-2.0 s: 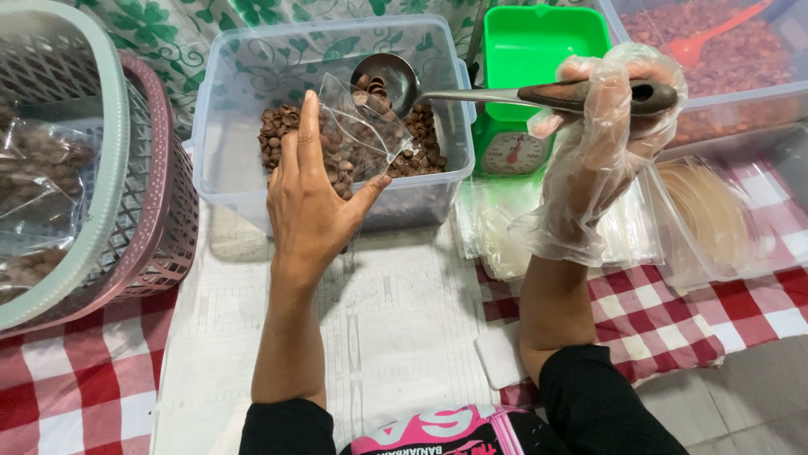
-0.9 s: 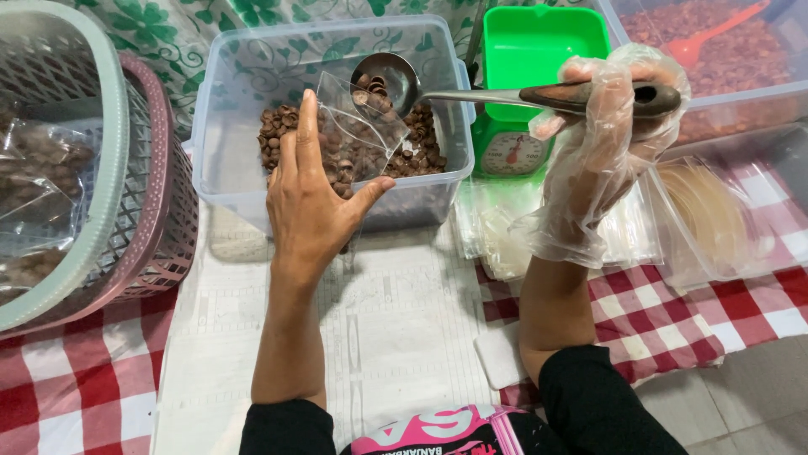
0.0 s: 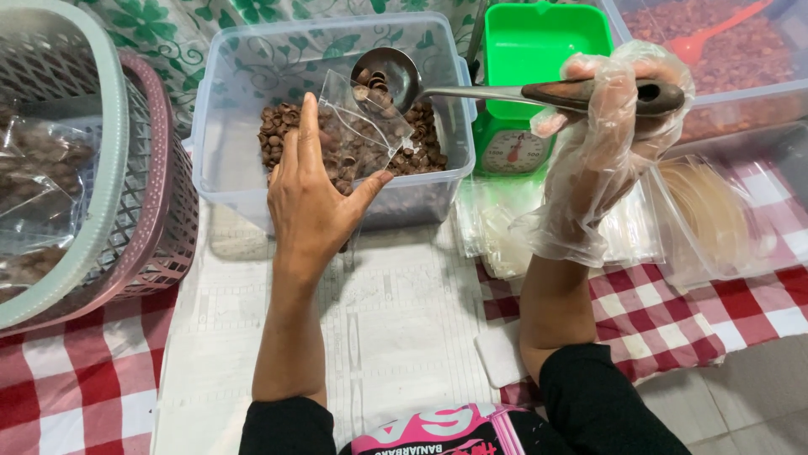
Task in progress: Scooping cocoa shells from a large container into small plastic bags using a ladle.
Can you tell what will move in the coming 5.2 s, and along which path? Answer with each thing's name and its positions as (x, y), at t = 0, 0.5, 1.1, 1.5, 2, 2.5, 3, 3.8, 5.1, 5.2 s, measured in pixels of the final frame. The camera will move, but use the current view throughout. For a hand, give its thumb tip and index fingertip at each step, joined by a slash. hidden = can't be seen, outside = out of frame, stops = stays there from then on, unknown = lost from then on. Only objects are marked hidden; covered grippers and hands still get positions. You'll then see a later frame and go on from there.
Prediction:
metal ladle with dark handle: (508, 92) (515, 90) (520, 110) (476, 141) (470, 143) (508, 105) (426, 113) (424, 130) (429, 129) (432, 131)
small clear plastic bag of cocoa shells: (356, 136) (358, 140) (357, 137) (342, 138) (327, 137) (316, 138) (321, 139) stops
left hand: (391, 171)/(305, 97) (393, 170)/(315, 98) (392, 169)/(312, 97) (384, 160)/(290, 90) (377, 156)/(263, 86) (369, 155)/(250, 86) (369, 154)/(255, 88) stops
right hand: (619, 77)/(627, 73) (636, 76)/(647, 82) (660, 135)/(677, 125) (600, 183)/(649, 153) (593, 167)/(629, 142) (620, 181)/(641, 157) (435, 116)/(439, 102) (421, 116)/(423, 115) (431, 99)/(443, 107) (437, 97)/(449, 106)

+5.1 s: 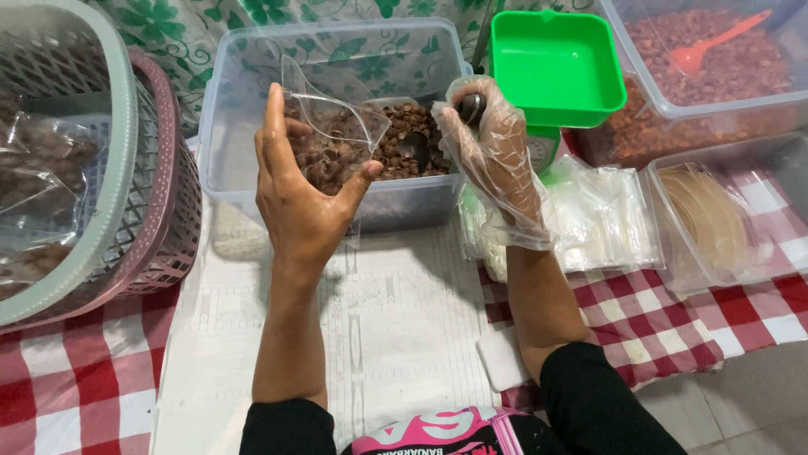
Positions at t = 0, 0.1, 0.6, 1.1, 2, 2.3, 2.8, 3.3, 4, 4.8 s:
metal ladle with dark handle: (437, 133) (439, 135) (453, 124) (478, 109) (525, 97) (497, 135) (474, 145) (509, 111) (421, 157) (425, 153)
small clear plastic bag of cocoa shells: (332, 145) (332, 146) (334, 146) (338, 145) (351, 143) (347, 143) (336, 141) (311, 142) (293, 153) (351, 161)
left hand: (381, 162)/(270, 91) (379, 163)/(269, 91) (381, 162)/(273, 91) (383, 160)/(280, 91) (389, 166)/(303, 98) (385, 163)/(295, 95) (381, 156)/(281, 90) (366, 155)/(251, 86) (355, 176)/(228, 101) (402, 195)/(286, 112)
right hand: (439, 103)/(451, 112) (445, 102)/(456, 111) (477, 87)/(487, 90) (539, 69)/(544, 75) (675, 129)/(688, 116) (599, 179)/(627, 142) (602, 175)/(637, 143) (618, 198)/(647, 168) (407, 160)/(403, 145) (427, 185)/(442, 115)

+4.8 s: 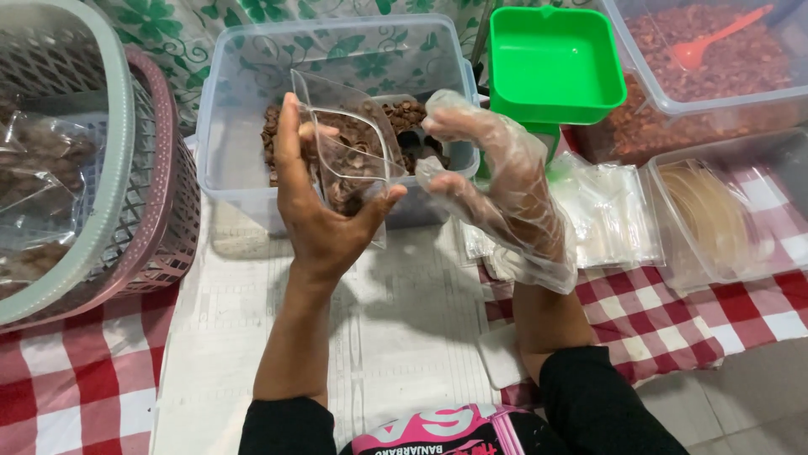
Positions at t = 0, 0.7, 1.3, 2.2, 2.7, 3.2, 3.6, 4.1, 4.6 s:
small clear plastic bag of cocoa shells: (350, 157) (411, 167) (419, 169) (437, 199) (433, 191) (440, 176) (438, 171) (429, 164) (435, 159)
left hand: (401, 191)/(285, 107) (453, 226)/(359, 121) (438, 221)/(416, 156) (456, 259)/(447, 162) (453, 239)/(432, 149) (453, 240)/(430, 148) (452, 237)/(429, 150) (446, 234)/(422, 156) (442, 227)/(416, 147)
right hand: (427, 181)/(441, 110) (458, 171)/(460, 153) (492, 159)/(520, 84) (466, 170)/(479, 146) (450, 196)/(470, 123) (452, 198)/(487, 113) (458, 184)/(493, 108) (437, 204)/(461, 116) (450, 195)/(476, 94)

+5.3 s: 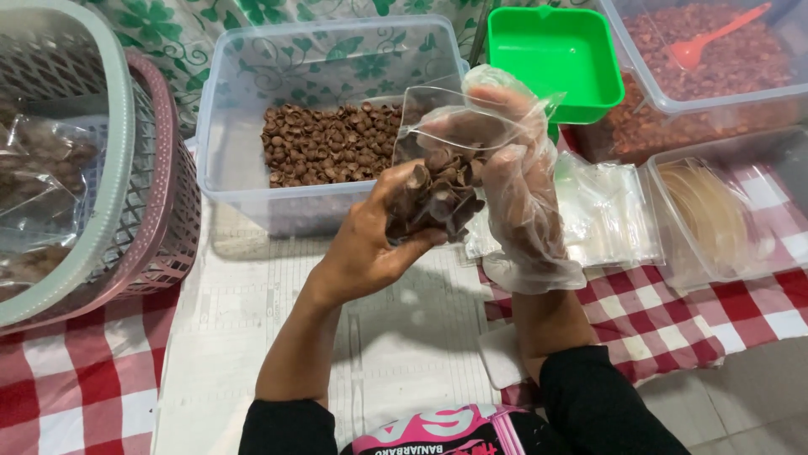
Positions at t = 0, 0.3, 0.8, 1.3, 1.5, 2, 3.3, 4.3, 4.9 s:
metal ladle with dark handle: (421, 142) (421, 142) (421, 142) (421, 142) (421, 142) (421, 142) (421, 142) (421, 142) (423, 159)
small clear plastic bag of cocoa shells: (444, 171) (440, 170) (426, 160) (422, 159) (420, 161) (408, 182) (404, 179) (339, 136) (313, 110)
left hand: (441, 239)/(426, 166) (438, 235)/(422, 163) (428, 225)/(398, 143) (425, 229)/(396, 151) (425, 223)/(397, 142) (424, 228)/(390, 146) (427, 234)/(392, 144) (371, 179)/(311, 100) (351, 135)/(294, 100)
right hand: (504, 157)/(472, 96) (510, 159)/(470, 93) (518, 123)/(497, 82) (507, 126)/(491, 120) (505, 128)/(485, 139) (474, 150)/(467, 156) (478, 157)/(478, 154) (431, 145)/(442, 109) (407, 177)/(401, 146)

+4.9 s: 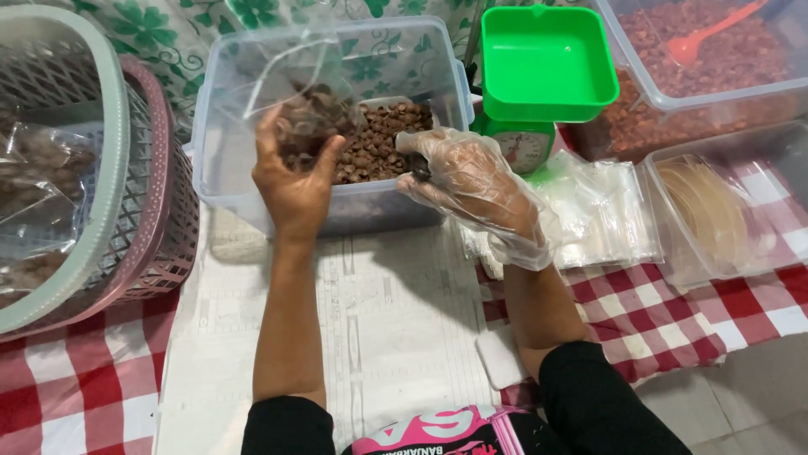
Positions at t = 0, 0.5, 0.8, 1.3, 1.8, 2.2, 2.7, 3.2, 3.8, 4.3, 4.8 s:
small clear plastic bag of cocoa shells: (307, 114) (336, 108) (338, 106) (330, 96) (328, 92) (323, 101) stops
left hand: (345, 138)/(287, 104) (359, 138)/(316, 98) (358, 134)/(319, 94) (353, 121)/(310, 92) (350, 113)/(300, 82) (347, 123)/(297, 92) (347, 123)/(289, 94) (350, 123)/(293, 95) (349, 123)/(293, 93) stops
right hand: (403, 179)/(396, 148) (391, 177)/(402, 160) (394, 168)/(409, 160) (397, 160)/(409, 145) (393, 153)/(410, 135) (389, 162)/(405, 145) stops

